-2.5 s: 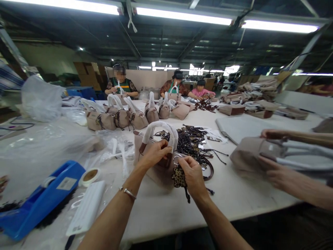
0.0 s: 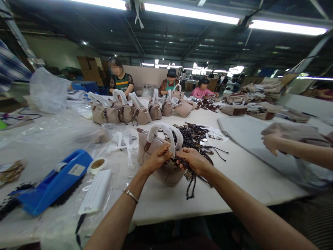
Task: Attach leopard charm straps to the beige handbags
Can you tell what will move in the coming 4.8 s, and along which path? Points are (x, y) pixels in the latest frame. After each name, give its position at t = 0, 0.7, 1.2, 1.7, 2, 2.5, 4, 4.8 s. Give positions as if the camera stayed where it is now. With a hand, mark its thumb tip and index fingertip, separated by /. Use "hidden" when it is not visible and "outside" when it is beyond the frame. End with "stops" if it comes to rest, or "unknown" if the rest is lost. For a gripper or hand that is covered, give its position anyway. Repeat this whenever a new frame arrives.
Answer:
leopard charm strap: (177, 164) (171, 168) (169, 167) (174, 169) (176, 168) (171, 170) (176, 166) (176, 166)
clear plastic backing sheet with white strips: (127, 146) (127, 146) (127, 146) (127, 146) (127, 146) (127, 146) (127, 146) (141, 171)
left hand: (173, 153)/(173, 155) (171, 153)/(173, 144) (171, 156)/(171, 154) (171, 159)/(172, 156) (172, 158)/(171, 155) (173, 152)/(171, 154) (133, 155)/(131, 154) (145, 172)/(144, 165)
right hand: (174, 153)/(179, 156) (174, 154)/(178, 158) (175, 156)/(177, 159) (171, 158)/(175, 159) (172, 155)/(176, 157) (177, 156)/(176, 159) (190, 167)/(189, 159) (146, 195)/(147, 186)

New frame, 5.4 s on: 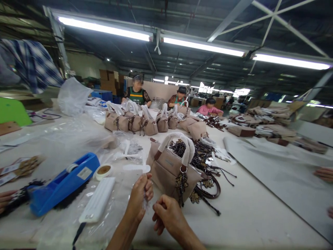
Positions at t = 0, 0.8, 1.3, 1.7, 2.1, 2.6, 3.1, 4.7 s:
clear plastic backing sheet with white strips: (144, 175) (139, 168) (140, 161) (128, 156) (131, 157) stops
small clear protective film strip: hidden hidden hidden hidden (180, 227) (188, 203) (202, 171) hidden
left hand: (148, 174)/(150, 177) (140, 161)/(143, 164) (142, 157)/(143, 160) (138, 160)/(136, 160) (170, 200)/(173, 200) (195, 207)/(197, 229) (178, 175)/(179, 175) unknown
right hand: (151, 205)/(155, 209) (154, 205)/(157, 205) (166, 209)/(168, 212) (173, 214)/(175, 221) (177, 225)/(181, 233) (191, 202)/(188, 202) (210, 174)/(208, 176) unknown

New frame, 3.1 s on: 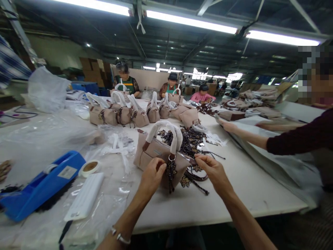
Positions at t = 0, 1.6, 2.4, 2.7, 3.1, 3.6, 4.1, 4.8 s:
beige handbag with white-wrapped handles: (161, 158) (161, 158) (161, 158) (161, 158) (161, 158) (155, 167) (155, 161) (151, 155)
leopard charm strap: (171, 171) hidden hidden hidden hidden (153, 182) (156, 177) (157, 174)
small clear protective film strip: (188, 159) hidden hidden hidden hidden (165, 167) (159, 168) hidden

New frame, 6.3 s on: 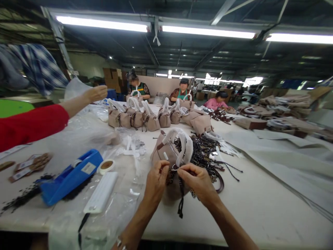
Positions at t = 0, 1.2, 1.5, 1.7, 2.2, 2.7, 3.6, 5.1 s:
beige handbag with white-wrapped handles: (171, 167) (151, 157) (144, 158) (143, 158) (140, 164) (150, 169) (150, 177) (109, 196)
leopard charm strap: (175, 181) (167, 182) (169, 187) (169, 187) (170, 179) (167, 181) (169, 182) (168, 185)
small clear protective film strip: (174, 170) (171, 172) (171, 178) (171, 174) (171, 169) hidden hidden hidden
left hand: (168, 167)/(170, 167) (172, 169)/(169, 174) (172, 172)/(170, 177) (171, 175)/(170, 177) (165, 166)/(167, 169) (161, 160)/(162, 165) (170, 168)/(173, 167) (171, 170)/(165, 166)
right hand: (178, 170)/(178, 173) (175, 172)/(174, 177) (175, 173)/(174, 178) (174, 175)/(174, 180) (179, 169)/(177, 169) (179, 169)/(177, 165) (177, 168)/(176, 171) (176, 169)/(176, 170)

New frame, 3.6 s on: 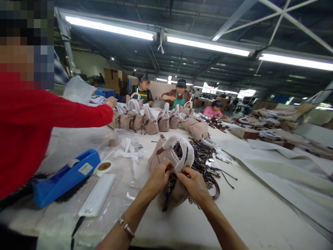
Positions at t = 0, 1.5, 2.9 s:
left hand: (171, 172)/(173, 171) (172, 174)/(166, 170) (173, 172)/(170, 172)

